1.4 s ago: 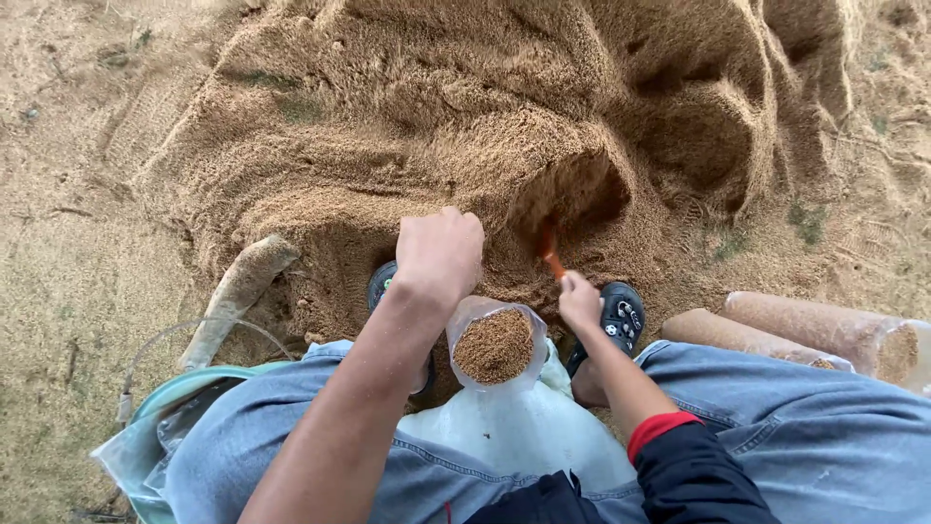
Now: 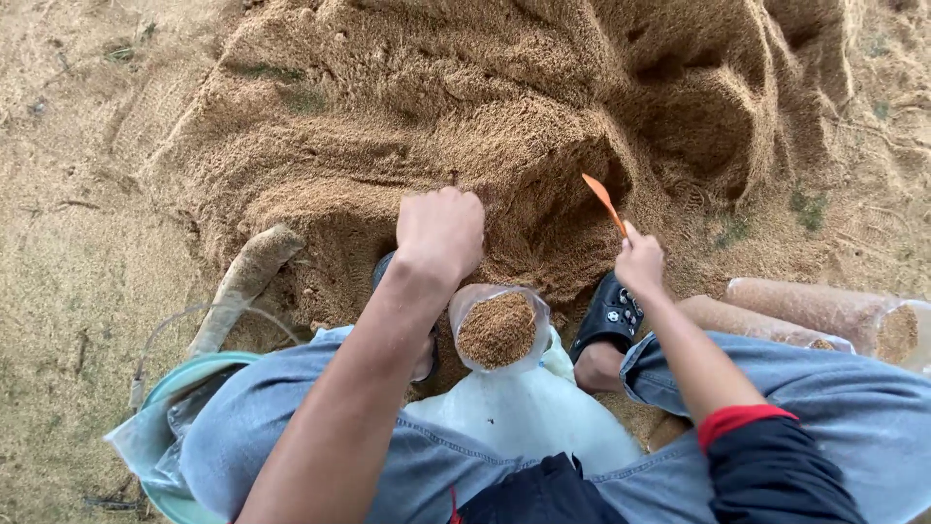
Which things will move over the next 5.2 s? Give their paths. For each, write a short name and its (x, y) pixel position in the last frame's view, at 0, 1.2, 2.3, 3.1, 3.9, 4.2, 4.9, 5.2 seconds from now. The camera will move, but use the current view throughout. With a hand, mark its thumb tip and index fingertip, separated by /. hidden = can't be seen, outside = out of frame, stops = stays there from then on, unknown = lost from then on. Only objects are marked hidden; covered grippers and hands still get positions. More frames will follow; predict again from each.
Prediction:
orange plastic rice paddle: (605, 201) (557, 216) (583, 212) (550, 240) (543, 222) (596, 201) (550, 226) (563, 232)
right hand: (624, 242)/(621, 225) (588, 229)/(595, 256) (592, 251)/(592, 238) (568, 252)/(571, 280) (584, 245)/(577, 238) (611, 232)/(609, 221) (575, 243)/(570, 262) (591, 237)/(598, 263)

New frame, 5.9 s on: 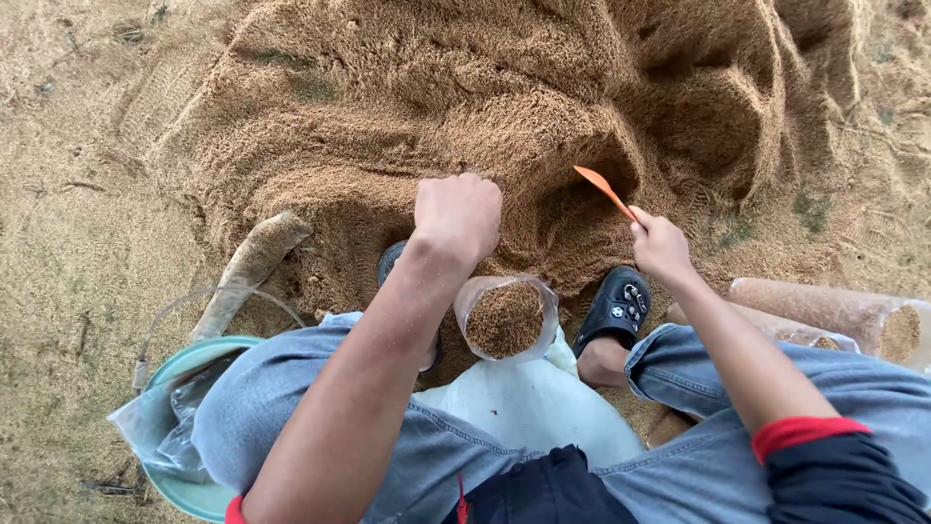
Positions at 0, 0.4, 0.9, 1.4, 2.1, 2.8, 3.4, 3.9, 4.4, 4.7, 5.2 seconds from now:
orange plastic rice paddle: (605, 189) (594, 195) (544, 243) (557, 221) (561, 234) (531, 243) (572, 224) (568, 204) (593, 200) (528, 250) (563, 230)
left hand: (480, 220)/(477, 222) (474, 226)/(473, 225) (481, 224)/(482, 222) (482, 222)/(476, 219) (492, 226)/(478, 226) (461, 238)/(469, 242) (469, 227)/(465, 230) (473, 226)/(465, 229) (467, 234)/(468, 227) (470, 235)/(473, 227) (472, 223)/(467, 225)
right hand: (633, 224)/(628, 208) (594, 241)/(594, 227) (563, 261)/(559, 279) (583, 226)/(585, 258) (605, 249)/(593, 246) (546, 278)/(542, 269) (601, 229)/(607, 263) (608, 235)/(601, 229) (599, 239)/(594, 228) (546, 270)/(536, 269) (591, 235)/(594, 262)

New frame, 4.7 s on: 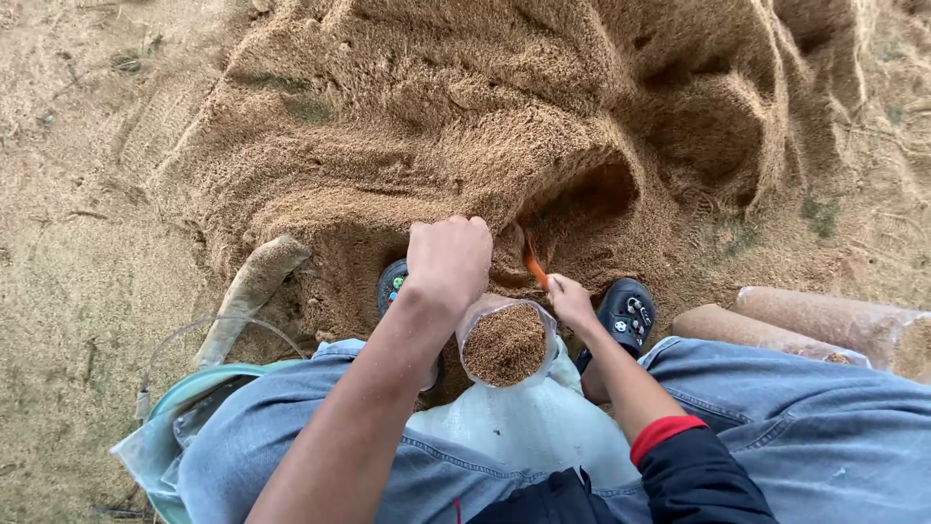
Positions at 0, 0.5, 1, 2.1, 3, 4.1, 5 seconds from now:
orange plastic rice paddle: (531, 261) (562, 244) (539, 270) (552, 243) (570, 259) (521, 305) (508, 319)
clear plastic bag of sawdust: (505, 342) (505, 342) (505, 342) (505, 342) (505, 342) (506, 342) (520, 366)
left hand: (467, 253)/(470, 245) (469, 241)/(464, 244) (467, 241)/(466, 243) (475, 248)/(474, 247) (470, 306)/(453, 292) (473, 345)/(456, 355) (478, 362)/(465, 377)
right hand: (549, 280)/(540, 279) (592, 249)/(595, 276) (581, 288)/(566, 281) (572, 259)/(567, 273) (618, 289)/(610, 298) (536, 332)/(552, 326) (565, 343)/(574, 344)

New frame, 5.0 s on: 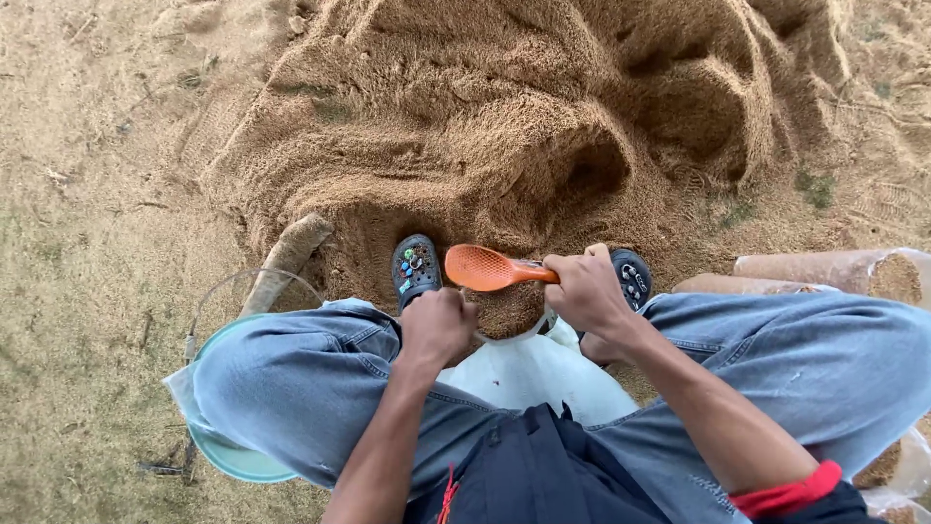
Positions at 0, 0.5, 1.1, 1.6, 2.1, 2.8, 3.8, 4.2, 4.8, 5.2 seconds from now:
orange plastic rice paddle: (498, 269) (498, 273) (495, 277) (507, 256) (528, 220) (517, 246) (518, 252) (533, 228) (522, 289) (538, 299)
clear plastic bag of sawdust: (508, 307) (498, 311) (498, 303) (503, 297) (522, 272) (511, 292) stops
left hand: (469, 302)/(460, 321) (458, 322)/(452, 332) (459, 315)/(451, 321) (483, 293)/(458, 301) (478, 265)/(468, 288) (474, 300)/(467, 308) (476, 295)/(465, 309) (477, 290)/(472, 304) (485, 293)/(477, 307) (485, 295)/(475, 307)
right hand: (549, 289)/(557, 290) (538, 300)/(546, 295) (539, 293)/(552, 291) (542, 277)/(551, 289) (561, 260)/(574, 264) (545, 272)/(556, 280) (547, 284)/(560, 285) (568, 246)/(580, 262) (554, 274)/(560, 291) (569, 282)/(573, 291)

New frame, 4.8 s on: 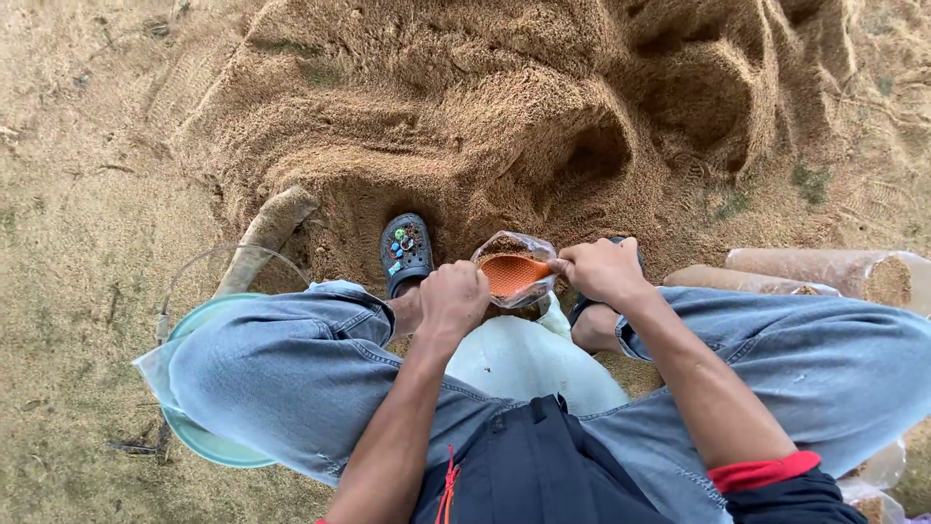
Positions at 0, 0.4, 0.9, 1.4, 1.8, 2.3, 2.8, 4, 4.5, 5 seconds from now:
orange plastic rice paddle: (519, 274) (534, 285) (521, 271) (539, 279) (523, 274) (502, 244) (495, 221) outside (909, 212) (818, 224)
clear plastic bag of sawdust: (514, 269) (515, 272) (514, 271) (516, 269) (514, 269) (500, 248) (497, 263) (871, 226) (852, 241) (789, 246)
left hand: (482, 277)/(472, 291) (482, 279)/(470, 291) (481, 277)/(470, 291) (482, 275)/(471, 287) (480, 271)/(467, 286) (461, 241)/(457, 246) (461, 256)/(446, 252) (845, 169)/(814, 188) (843, 195)/(812, 204) (783, 209)/(764, 218)
right hand: (554, 260)/(558, 277) (568, 268)/(571, 277) (552, 258)/(557, 274) (571, 262)/(578, 274) (553, 261)/(558, 275) (529, 279)/(525, 245) (541, 254)/(543, 256) outside (923, 277)/(910, 281) (855, 270)/(852, 263)

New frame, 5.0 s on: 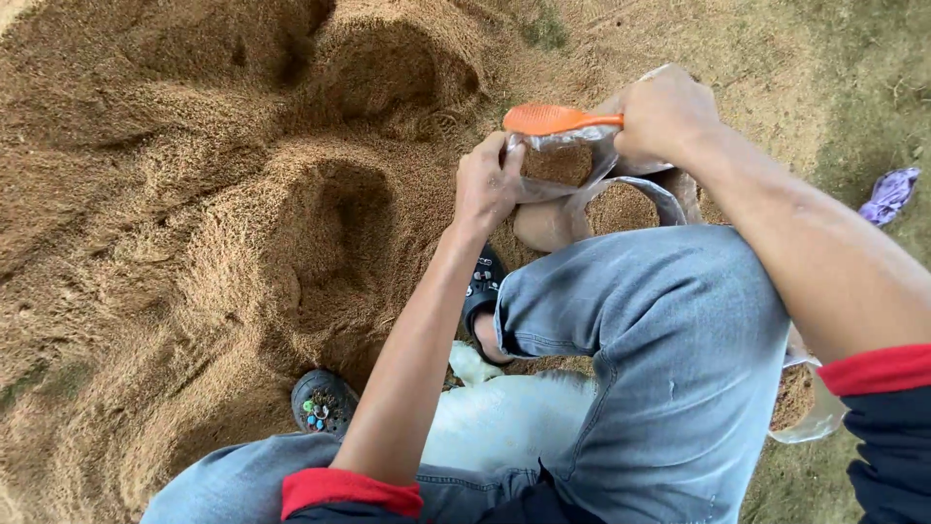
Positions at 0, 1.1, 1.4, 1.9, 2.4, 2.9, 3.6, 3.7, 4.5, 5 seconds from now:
orange plastic rice paddle: (561, 119) (531, 138) (521, 148) (519, 127) (519, 158) (518, 148) (524, 154) (521, 148) (524, 132) (433, 128)
clear plastic bag of sawdust: (557, 164) (563, 138) (552, 138) (535, 165) (526, 195) (528, 195) (535, 202) (534, 199) (532, 197) (519, 207)
left hand: (518, 143)/(515, 160) (524, 180)/(554, 155) (532, 203)/(539, 179) (498, 193)/(483, 181) (470, 192)/(464, 176) (479, 191)/(478, 184) (502, 194)/(475, 196) (492, 199)/(474, 194) (503, 158)/(476, 195) (408, 201)/(386, 235)
right hand: (624, 139)/(619, 125) (577, 172)/(571, 163) (553, 179)/(559, 160) (586, 127)/(590, 136) (575, 182)/(594, 181) (573, 169)/(595, 175) (573, 187)/(585, 180) (567, 182)/(582, 171) (550, 151)/(583, 150) (470, 149)/(494, 120)

